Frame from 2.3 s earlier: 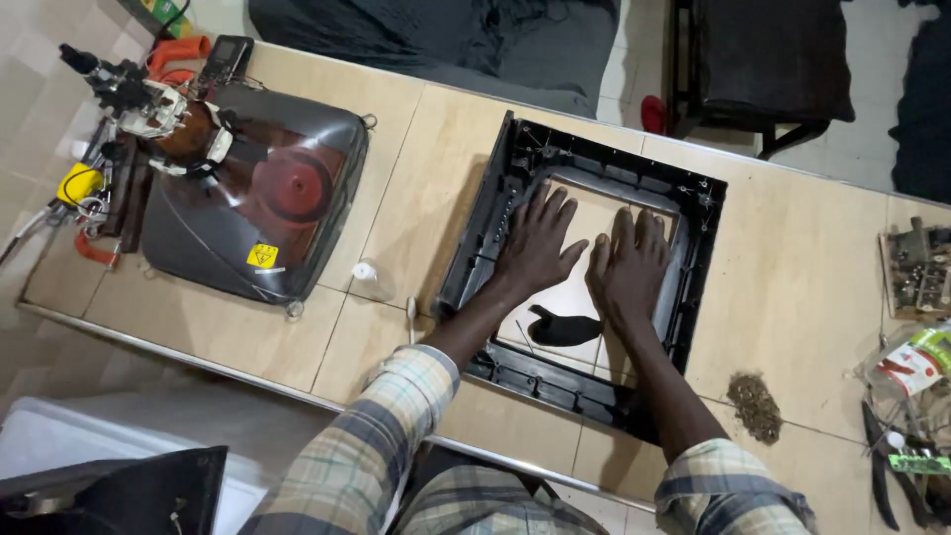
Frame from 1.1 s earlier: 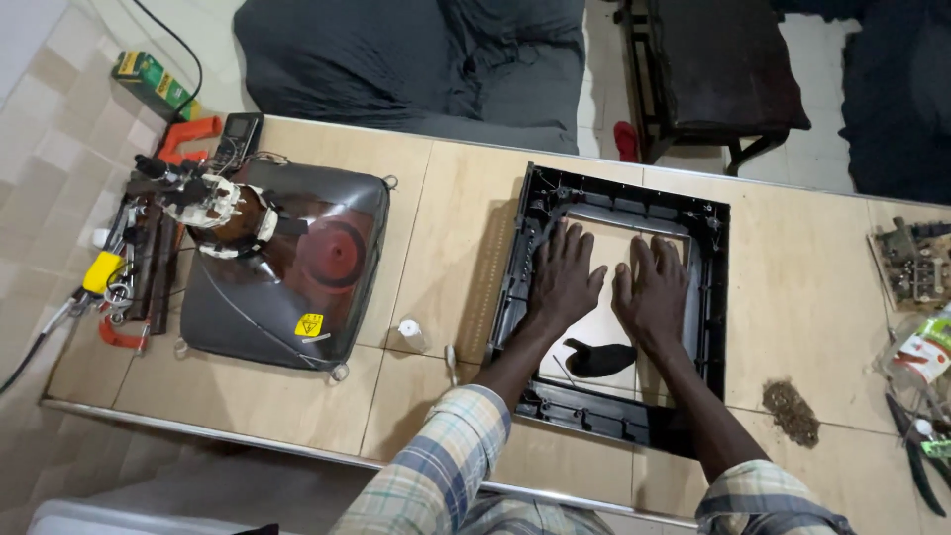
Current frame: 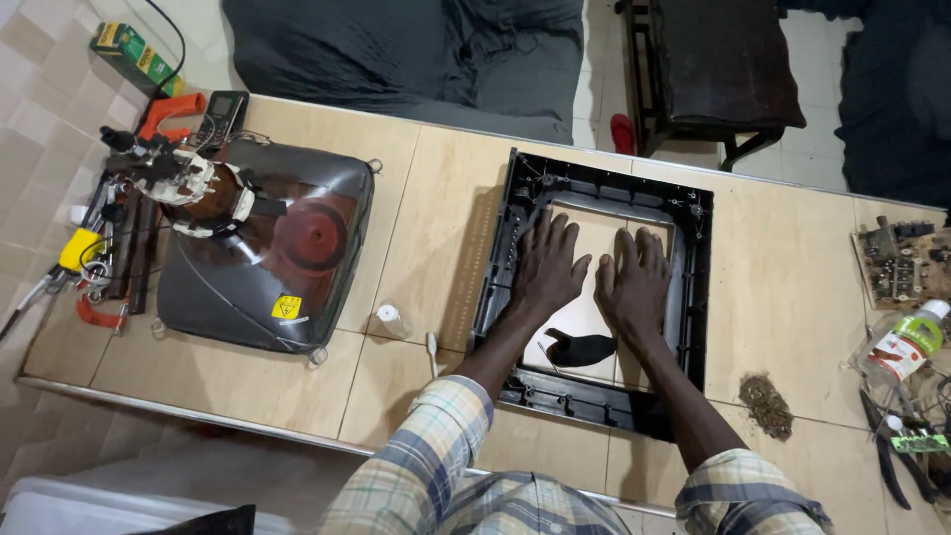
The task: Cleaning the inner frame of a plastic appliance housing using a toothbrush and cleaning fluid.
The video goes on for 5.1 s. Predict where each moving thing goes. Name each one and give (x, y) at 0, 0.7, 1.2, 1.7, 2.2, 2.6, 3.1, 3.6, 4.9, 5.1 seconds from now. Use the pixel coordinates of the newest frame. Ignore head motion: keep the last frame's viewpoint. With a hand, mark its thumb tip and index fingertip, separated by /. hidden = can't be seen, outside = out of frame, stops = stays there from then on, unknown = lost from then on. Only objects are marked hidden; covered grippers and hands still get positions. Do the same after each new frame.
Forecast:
left hand: (591, 258)/(576, 228) (592, 258)/(576, 228) (592, 259)/(576, 229) (591, 259)/(575, 228) (591, 259)/(575, 229) (592, 258)/(578, 226) (594, 258)/(580, 226) (594, 260)/(579, 228) (514, 260)/(509, 223) (503, 263)/(478, 222)
right hand: (606, 259)/(621, 234) (607, 258)/(622, 232) (606, 258)/(622, 232) (607, 259)/(623, 233) (607, 258)/(620, 234) (608, 259)/(625, 234) (609, 259)/(626, 233) (610, 257)/(626, 232) (720, 317)/(703, 313) (733, 331)/(717, 323)

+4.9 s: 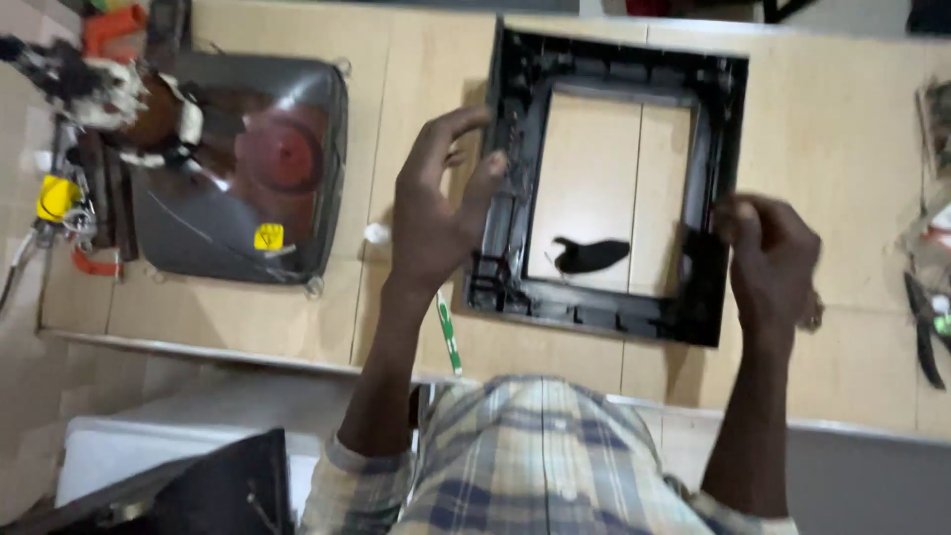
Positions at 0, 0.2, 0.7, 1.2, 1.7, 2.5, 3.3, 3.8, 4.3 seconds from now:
left hand: (496, 156)/(489, 113) (486, 164)/(456, 119) (525, 197)/(484, 131) (523, 198)/(485, 132) (521, 199)/(484, 134) (519, 197)/(483, 131) (518, 197)/(484, 131) (515, 194)/(482, 126) (483, 189)/(480, 188)
right hand: (746, 207)/(726, 205) (761, 222)/(743, 215) (730, 232)/(719, 220) (725, 231)/(714, 217) (725, 232)/(715, 218) (723, 234)/(714, 218) (724, 230)/(717, 214) (721, 239)/(713, 223) (724, 291)/(740, 277)

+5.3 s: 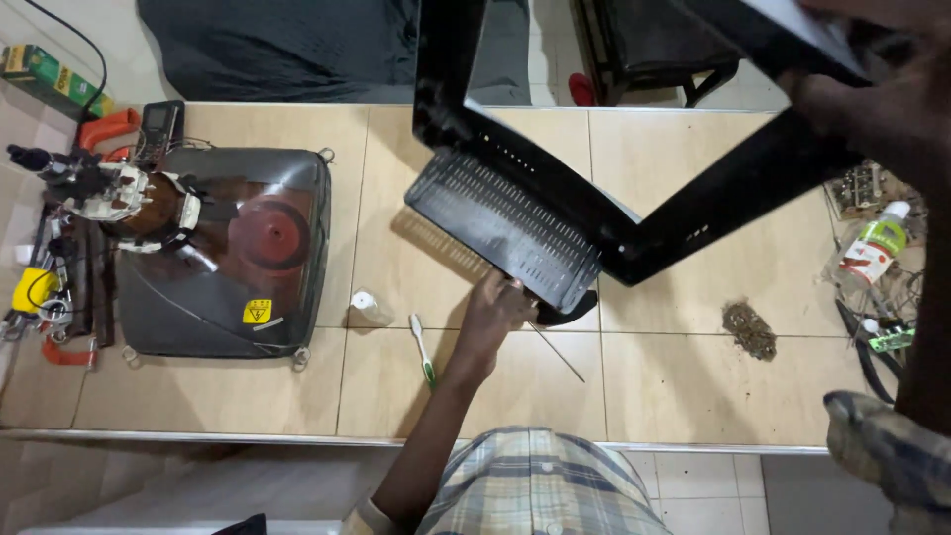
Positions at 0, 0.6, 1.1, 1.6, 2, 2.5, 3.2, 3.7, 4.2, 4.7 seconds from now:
black plastic TV housing frame: (617, 119) (582, 121) (597, 145) stops
small black cloth: (566, 309) (566, 315) (477, 342) (478, 357) (486, 361) (487, 377) (480, 383) (474, 393) (486, 378) (487, 402)
pile of brown dirt: (749, 328) (749, 328) (749, 328) (749, 328) (749, 328) (789, 330) (831, 331) (831, 331) (828, 311) (820, 336)
left hand: (523, 277)/(525, 264) (530, 325)/(544, 311) (448, 351)/(463, 326) (456, 361)/(471, 338) (474, 355)/(491, 338) (476, 370)/(491, 353) (470, 377)/(490, 356) (462, 386)/(479, 367) (482, 378)/(497, 359) (484, 391)/(499, 373)
right hand: (777, 71)/(791, 7) (721, 78)/(719, 36) (721, 121)/(776, 106) unknown

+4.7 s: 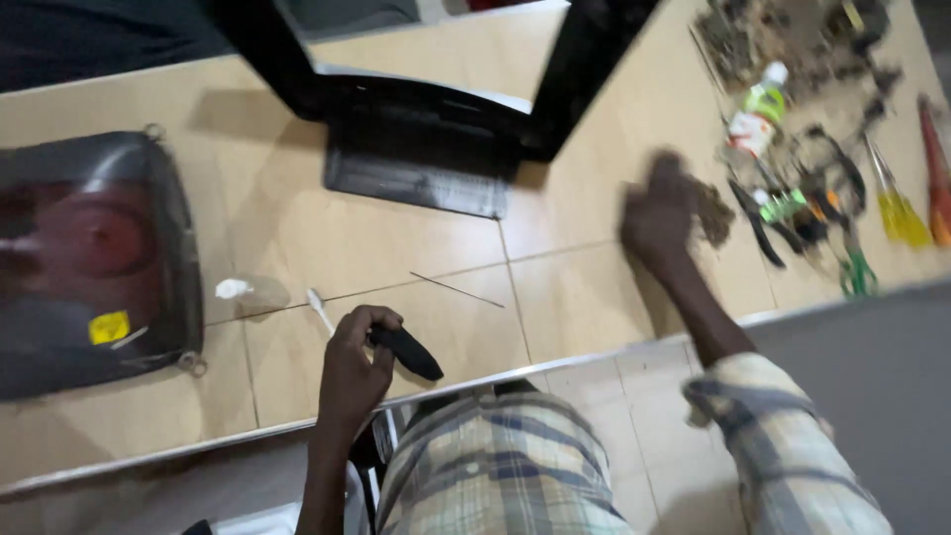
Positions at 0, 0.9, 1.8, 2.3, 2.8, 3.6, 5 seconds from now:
black plastic TV housing frame: (431, 74) (431, 74) (431, 74) (431, 74) (446, 76) (481, 219) (495, 209)
small black cloth: (407, 352) (276, 344) (248, 342) (241, 352) stops
thin metal rod: (456, 290) (412, 291) (286, 382) stops
green and white toothbrush: (322, 315) (322, 315) (325, 308) (472, 287) (650, 312) (671, 201) (590, 21)
left hand: (384, 345)/(394, 323) (261, 391)/(222, 384) (204, 407)/(191, 390) unknown
right hand: (622, 190)/(658, 151) (453, 302)/(466, 295) (338, 324)/(357, 317) (492, 306)/(494, 292) (644, 329)/(643, 324) (630, 228)/(651, 234) (582, 39)/(576, 0)

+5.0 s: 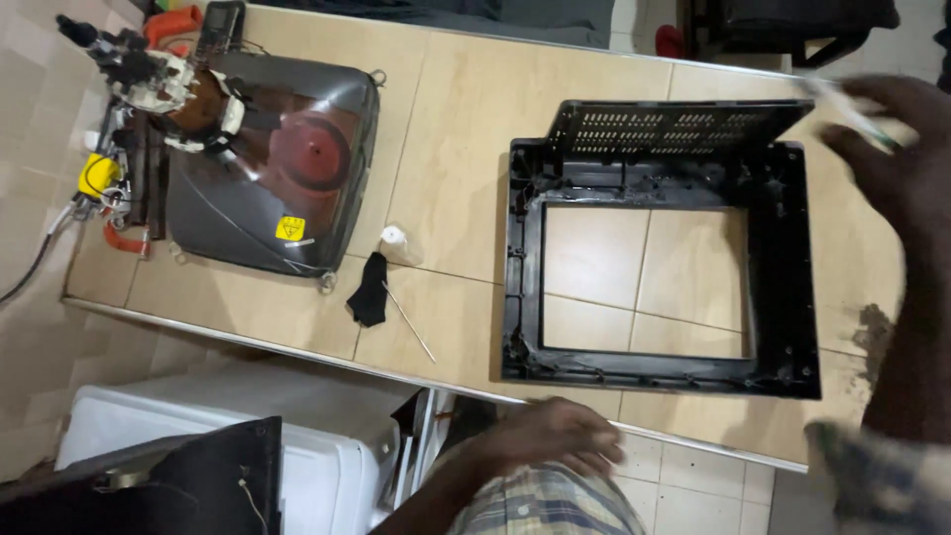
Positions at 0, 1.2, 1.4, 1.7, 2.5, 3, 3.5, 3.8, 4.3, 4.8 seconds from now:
black plastic TV housing frame: (661, 260) (661, 260) (661, 260) (661, 260) (661, 260) (661, 260) (643, 257) stops
green and white toothbrush: (850, 114) (688, 342) (691, 337) (668, 329) (559, 294) (546, 287) (528, 258) (527, 287) (529, 232) (525, 268)
small clear bottle with white cap: (395, 244) (479, 267) (472, 266) (485, 265) (451, 259) (457, 245) stops
left hand: (612, 437)/(622, 445) (459, 288)/(480, 243) (452, 287)/(471, 243) (464, 284)/(483, 243) (480, 273)/(449, 243) (479, 261)/(449, 223) (496, 300)/(491, 276) stops
right hand: (827, 129)/(838, 88) (676, 366)/(666, 354) (683, 363)/(672, 346) (663, 353)/(656, 333) (576, 317)/(571, 290) (558, 311)/(552, 287) (542, 313)/(536, 265) (550, 346)/(539, 301) (530, 310)/(529, 272) (531, 305)/(521, 278)

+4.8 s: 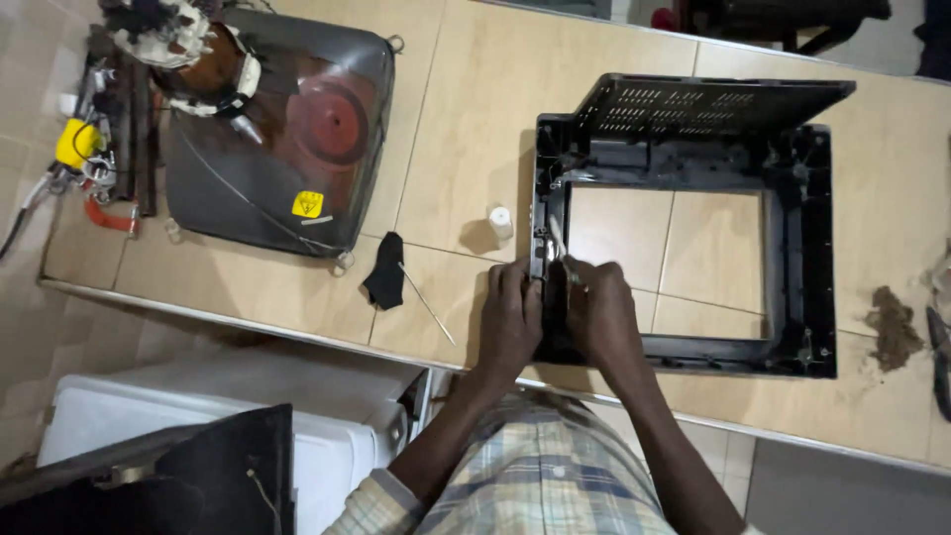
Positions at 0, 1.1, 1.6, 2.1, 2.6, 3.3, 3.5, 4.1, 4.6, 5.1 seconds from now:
black plastic TV housing frame: (682, 242) (682, 238) (681, 236) (684, 238) (683, 241) (694, 238) (696, 234) (695, 232) (695, 223) (698, 220)
green and white toothbrush: (562, 250) (550, 202) (553, 223) (556, 261) (568, 272) (579, 250) (580, 254) (590, 279) (590, 275) (592, 260)
left hand: (534, 282)/(532, 260) (529, 284)/(527, 264) (525, 284)/(532, 262) (531, 278)/(528, 259) (536, 273)/(536, 253) (541, 268)/(539, 238) (542, 266)/(540, 238) (538, 261)/(540, 236) stops
right hand: (569, 287)/(555, 260) (539, 215)/(548, 218) (543, 242)/(554, 241) (557, 298)/(564, 288) (581, 308)/(583, 298) (585, 282)/(590, 278) (586, 289)/(591, 282) (612, 297)/(607, 293) (624, 292)/(614, 279) (618, 292)/(603, 275)

